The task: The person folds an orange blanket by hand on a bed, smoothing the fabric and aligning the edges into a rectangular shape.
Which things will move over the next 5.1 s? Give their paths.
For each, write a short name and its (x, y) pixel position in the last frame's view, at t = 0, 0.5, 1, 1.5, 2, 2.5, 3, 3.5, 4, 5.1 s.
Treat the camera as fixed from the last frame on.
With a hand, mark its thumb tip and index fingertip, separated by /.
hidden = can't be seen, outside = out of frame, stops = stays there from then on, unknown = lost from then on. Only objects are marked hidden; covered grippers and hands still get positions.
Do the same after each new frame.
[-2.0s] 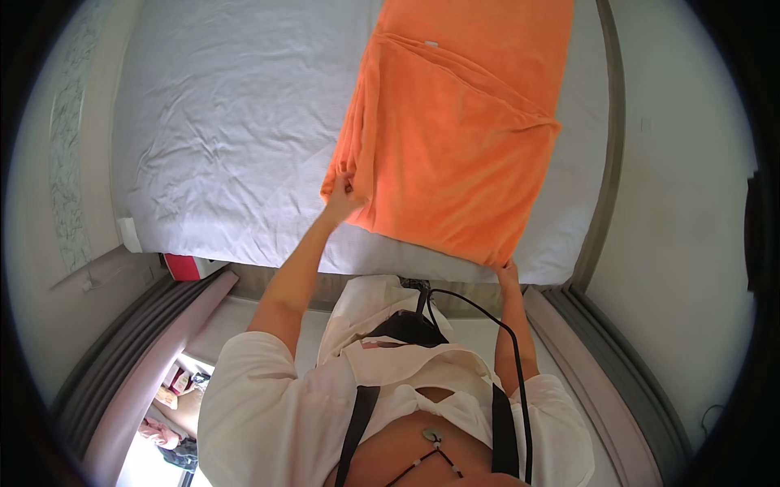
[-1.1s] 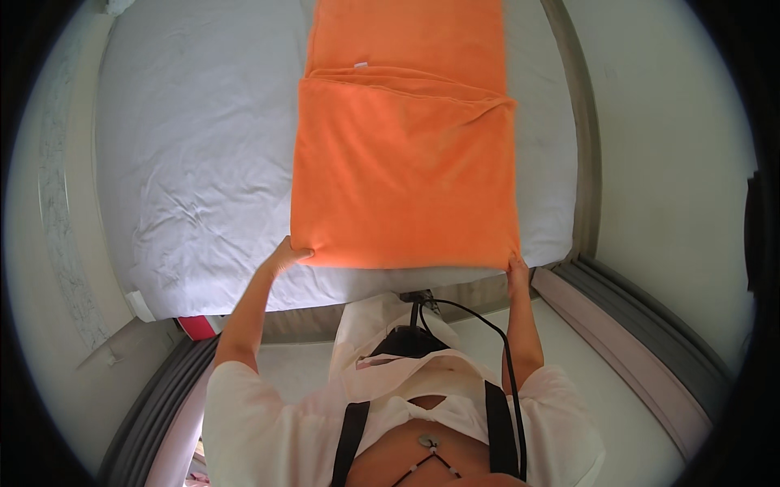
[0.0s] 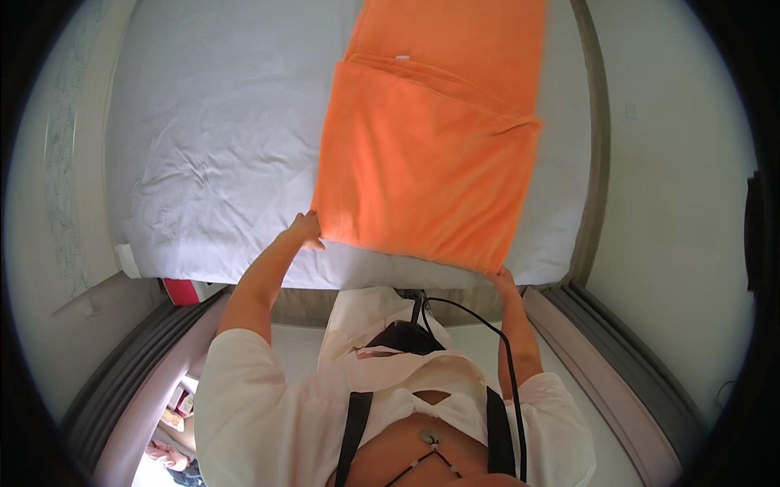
orange blanket: (436, 124) (451, 82) (461, 98) (443, 111) (455, 82) outside (472, 98) (450, 152) (454, 206) (458, 204)
left hand: (322, 251)/(328, 230) (313, 169)/(313, 162) (280, 218)/(290, 208) (300, 271)/(302, 263) (309, 224)/(312, 216) unknown
right hand: (485, 269)/(486, 262) (572, 223)/(570, 214) (573, 275)/(588, 263) (505, 306)/(501, 304) (531, 272)/(526, 266) unknown

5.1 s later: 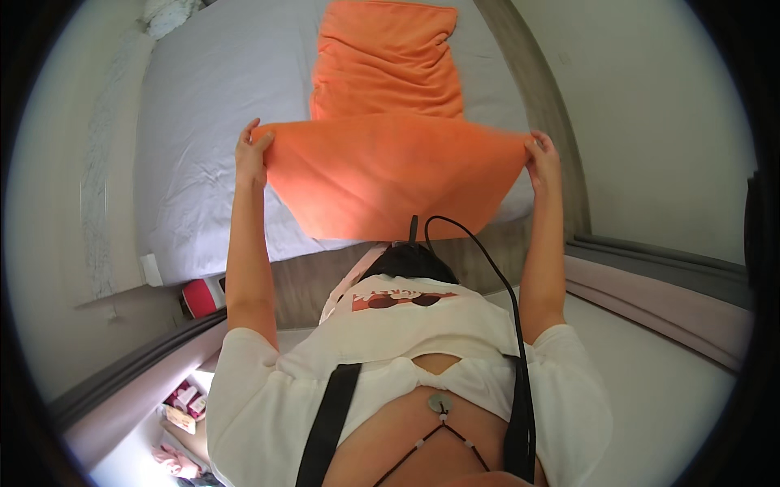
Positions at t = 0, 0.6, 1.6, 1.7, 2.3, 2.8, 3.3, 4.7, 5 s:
orange blanket: (390, 134) (381, 102) (381, 102) (381, 102) (381, 102) (381, 102) (381, 102) (384, 81) (388, 68)
left hand: (272, 133)/(262, 120) (319, 128)/(315, 128) (530, 139)/(528, 135) (536, 137)/(534, 133) (546, 74)/(545, 73) (513, 38)/(511, 39) (464, 27)/(465, 28) (445, 34)/(448, 40) (444, 11)/(446, 19)
right hand: (527, 141)/(530, 131) (486, 167)/(485, 166) (602, 176)/(597, 169) (602, 167)/(598, 160) (607, 91)/(601, 88) (544, 7)/(537, 9) outside (349, 16)/(354, 26) (345, 23)/(345, 28)

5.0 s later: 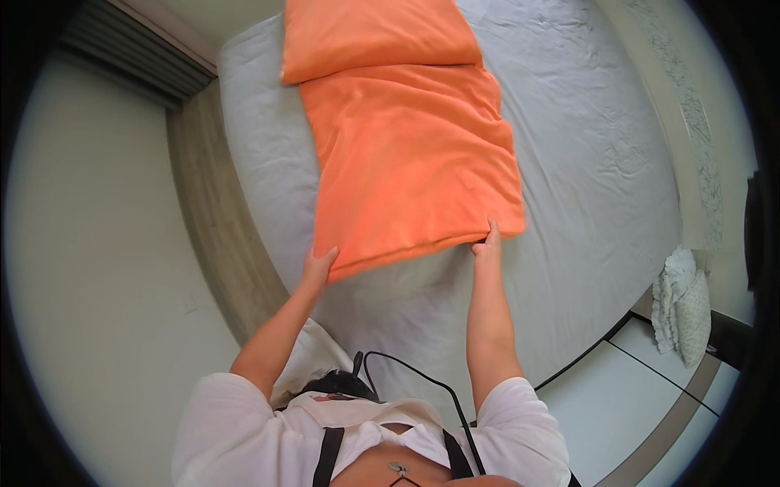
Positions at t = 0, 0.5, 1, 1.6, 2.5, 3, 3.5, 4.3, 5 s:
orange blanket: (402, 122) (381, 156) (369, 203) (352, 122) (371, 100) stops
left hand: (336, 247)/(333, 239) (282, 301)/(282, 289) (257, 320)/(264, 309) (217, 149)/(217, 153) (248, 153)/(252, 156) (196, 166)/(202, 165) (148, 95)/(153, 94) outside outside
right hand: (489, 216)/(485, 216) (481, 281)/(493, 266) (467, 332)/(482, 318) (535, 186)/(537, 182) (357, 216)/(363, 212) (301, 238)/(307, 230) (230, 124)/(239, 119) outside outside

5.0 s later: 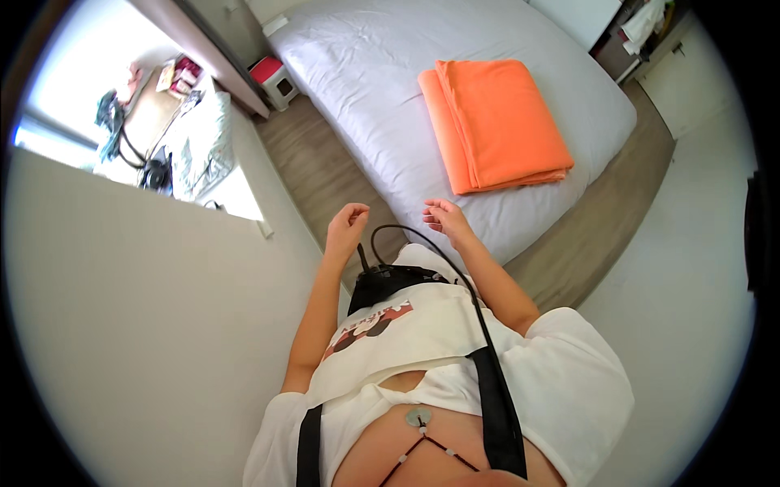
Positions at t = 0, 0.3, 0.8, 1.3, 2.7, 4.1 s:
left hand: (362, 213)/(364, 209) (388, 154)/(390, 153) (420, 99)/(422, 100) (428, 76)/(433, 72) (443, 71)/(442, 75) (440, 80)/(438, 82)
right hand: (433, 208)/(427, 204) (458, 179)/(456, 176) (476, 176)/(477, 174) (470, 194)/(480, 197) (482, 207)/(479, 215) (476, 191)/(482, 208)

